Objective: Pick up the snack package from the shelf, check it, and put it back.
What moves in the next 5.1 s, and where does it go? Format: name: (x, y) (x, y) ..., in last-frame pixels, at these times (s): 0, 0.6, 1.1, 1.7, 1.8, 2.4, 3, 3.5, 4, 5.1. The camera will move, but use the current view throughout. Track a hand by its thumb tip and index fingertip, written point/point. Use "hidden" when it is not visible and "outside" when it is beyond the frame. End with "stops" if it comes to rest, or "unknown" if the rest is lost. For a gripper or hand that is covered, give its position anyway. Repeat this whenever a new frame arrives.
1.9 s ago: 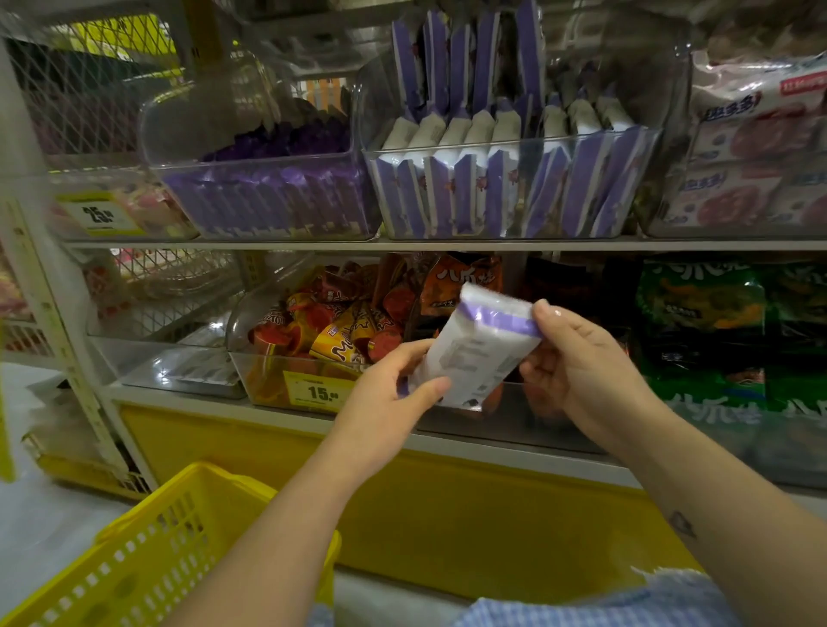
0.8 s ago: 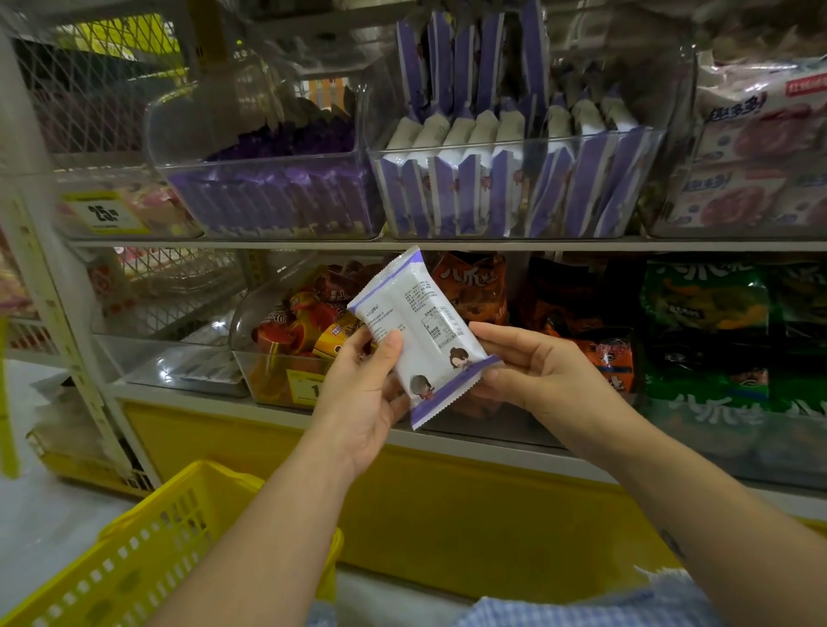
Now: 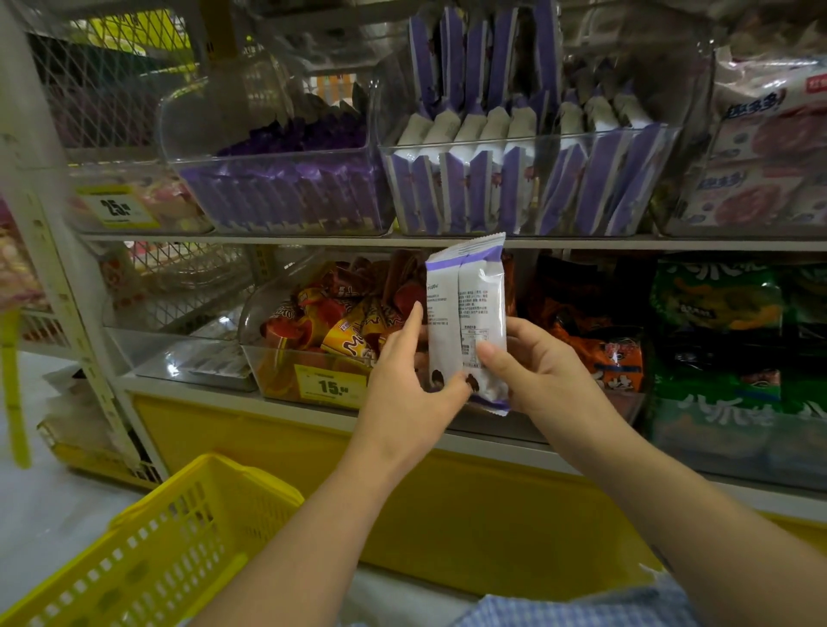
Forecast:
white and purple seaweed roll snack packet: (468, 323) (453, 345) (480, 303) (517, 44) (531, 54) (529, 91) (536, 93) (539, 172) (544, 167) (544, 167)
white and purple seaweed roll snack packet: (565, 168) (565, 168) (565, 168) (565, 168) (565, 168) (571, 165) (595, 58) (648, 0) (592, 15) (464, 393)
left hand: (471, 369)/(420, 292) (425, 345)/(441, 332) (464, 348)/(447, 259) (507, 22)/(495, 0) (523, 12)/outside (546, 58)/(535, 54) (543, 113)/(558, 51) (553, 120)/(540, 148) (498, 36)/(535, 84) (445, 330)/(461, 335)
right hand: (479, 341)/(467, 315) (462, 366)/(446, 331) (506, 305)/(512, 246) (579, 120)/(550, 125) (578, 96)/(546, 112) (578, 146)/(538, 161) outside/(579, 12) outside outside (477, 331)/(451, 336)

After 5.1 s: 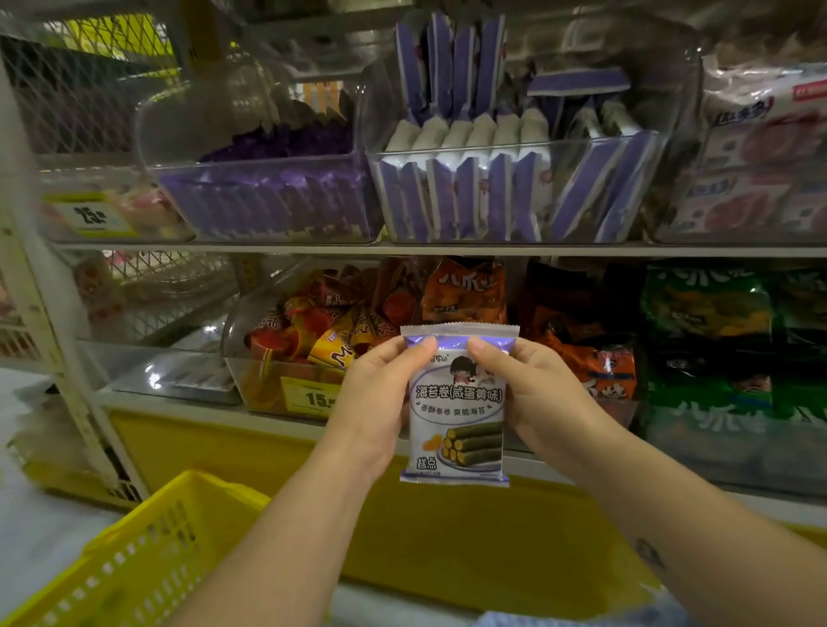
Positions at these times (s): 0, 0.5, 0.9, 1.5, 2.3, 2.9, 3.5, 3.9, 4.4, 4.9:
white and purple seaweed roll snack packet: (457, 406) (451, 432) (441, 408) (470, 352) (499, 339) (484, 349) (413, 339) (409, 336) (443, 371) (464, 366)
left hand: (437, 341)/(453, 345) (412, 341)/(441, 357) (380, 331)/(415, 344) (455, 432)/(460, 368) (489, 384)/(474, 333) (453, 381)/(464, 339) (389, 342)/(388, 300) (372, 339)/(378, 304) (407, 337)/(396, 321) (468, 406)/(459, 346)
right hand: (470, 341)/(443, 346) (486, 344)/(440, 360) (468, 358)/(430, 388) (500, 339)/(456, 356) (499, 327)/(476, 335) (495, 342)/(487, 317) (471, 391)/(473, 352) (482, 366)/(488, 372) (481, 349)/(450, 335) (465, 356)/(474, 340)

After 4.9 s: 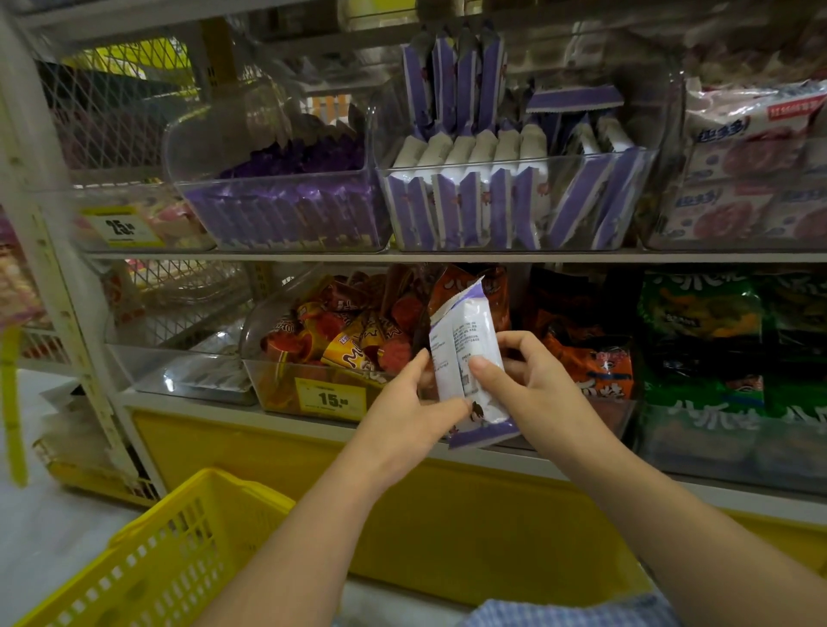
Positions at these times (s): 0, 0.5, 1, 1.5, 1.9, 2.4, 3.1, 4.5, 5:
white and purple seaweed roll snack packet: (468, 365) (462, 368) (470, 340) (498, 141) (552, 92) (545, 143) (548, 155) hidden (562, 185)
white and purple seaweed roll snack packet: (580, 185) (580, 185) (580, 185) (580, 185) (580, 185) (557, 239) (572, 215) (504, 191) (470, 353)
left hand: (472, 403)/(464, 347) (443, 384)/(455, 359) (456, 365)/(462, 318) (491, 146)/(477, 91) (564, 56)/(547, 51) (567, 142)/(558, 107) (553, 117)/(565, 90) (494, 122)/(525, 138) (473, 338)/(467, 324)
right hand: (469, 356)/(477, 342) (463, 368)/(463, 348) (492, 339)/(482, 308) (542, 182)/(545, 121) (586, 138)/(569, 142) (592, 161)/(560, 174) (578, 112)/(564, 129) (564, 155)/(571, 163) (481, 332)/(475, 321)

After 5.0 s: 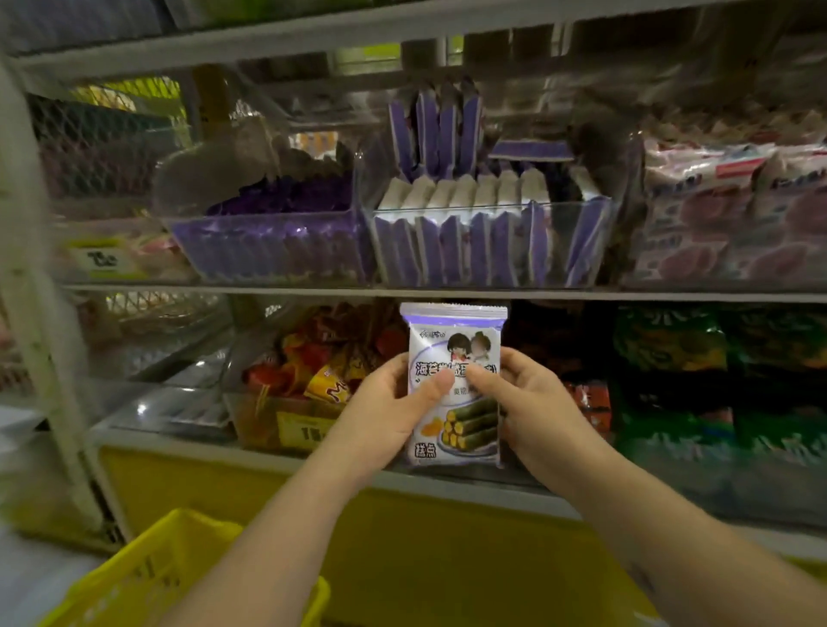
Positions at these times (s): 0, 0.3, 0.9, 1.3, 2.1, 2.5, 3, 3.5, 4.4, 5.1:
white and purple seaweed roll snack packet: (454, 385) (446, 420) (456, 448) (443, 443) (448, 417) (444, 380) (460, 403) (431, 391) (412, 385) (419, 388)
left hand: (455, 375)/(450, 359) (436, 382)/(445, 378) (417, 379)/(444, 390) (388, 367)/(420, 382) (436, 414)/(434, 383) (437, 393)/(450, 376) (449, 427)/(457, 387) (418, 384)/(434, 361) (415, 374)/(425, 358) (425, 391)/(422, 378)
right hand: (464, 368)/(457, 356) (453, 396)/(448, 383) (477, 376)/(444, 390) (452, 428)/(430, 452) (467, 418)/(439, 419) (452, 401)/(441, 359) (438, 435)/(455, 374) (443, 412)/(454, 338) (478, 374)/(473, 381) (481, 369)/(464, 379)

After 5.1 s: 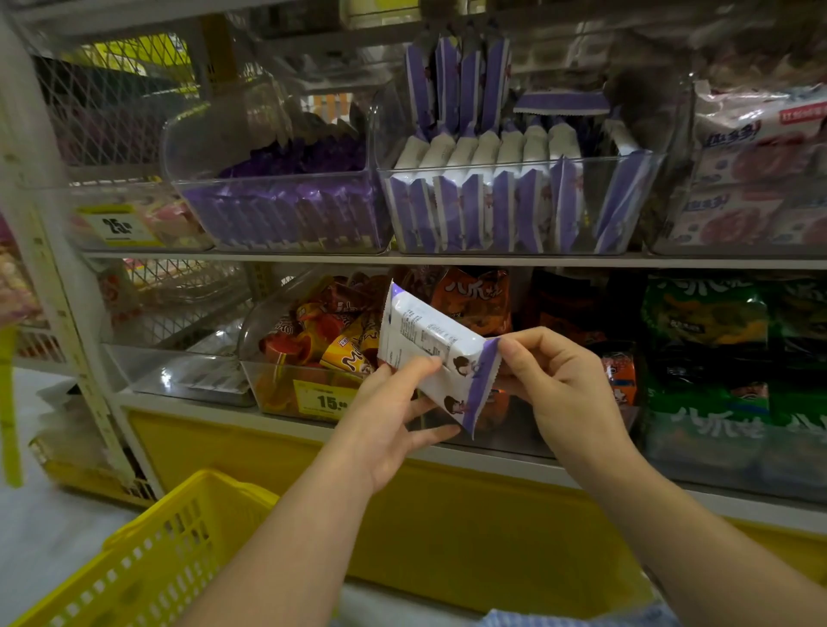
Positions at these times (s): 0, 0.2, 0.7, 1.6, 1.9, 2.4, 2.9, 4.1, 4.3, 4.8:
white and purple seaweed roll snack packet: (437, 357) (425, 364) (425, 340) (607, 85) (598, 66) (587, 121) (593, 126) (600, 188) stops
white and purple seaweed roll snack packet: (624, 186) (624, 186) (624, 186) (624, 186) (624, 186) (624, 197) (646, 109) outside outside outside
left hand: (442, 360)/(439, 348) (433, 382)/(440, 359) (403, 352)/(418, 330) (612, 70)/(570, 16) (614, 47)/(607, 28) (612, 118)/(611, 75) (616, 152)/(616, 90) (565, 146)/(580, 138) (551, 151)/(566, 131) (539, 97)/(571, 70)
right hand: (501, 339)/(483, 348) (484, 351)/(468, 360) (506, 336)/(481, 346) (601, 119)/(593, 57) (602, 88)/(596, 84) (632, 147)/(626, 160) (632, 64)/(628, 76) outside outside outside

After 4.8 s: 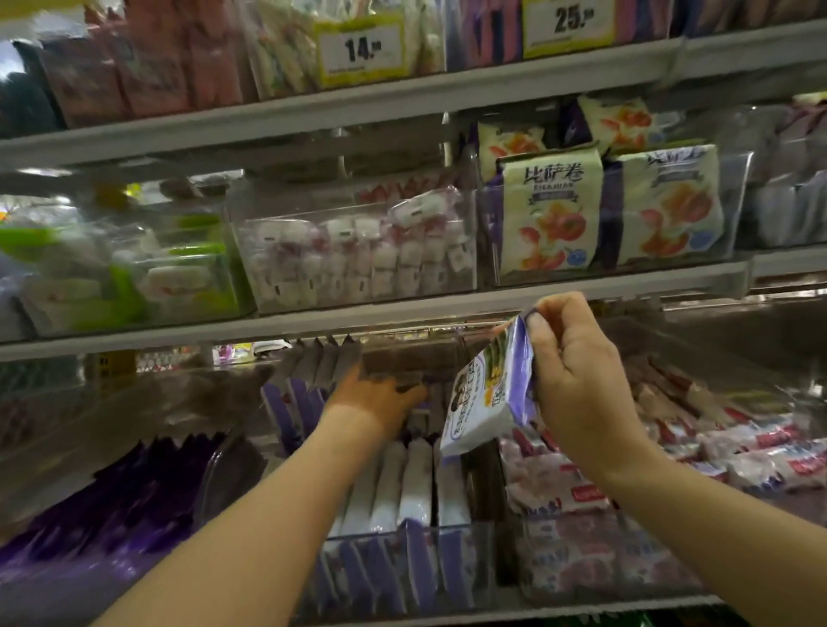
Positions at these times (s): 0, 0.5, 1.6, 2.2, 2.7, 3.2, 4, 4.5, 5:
white and purple seaweed roll snack packet: (491, 388) (475, 394) outside outside outside outside outside outside outside
white and purple seaweed roll snack packet: (420, 403) (414, 397) (382, 452) stops
left hand: (398, 406)/(424, 378) (408, 420)/(407, 379) outside outside outside outside outside outside outside
right hand: (530, 313)/(525, 335) (507, 323)/(501, 339) outside outside outside outside outside outside outside

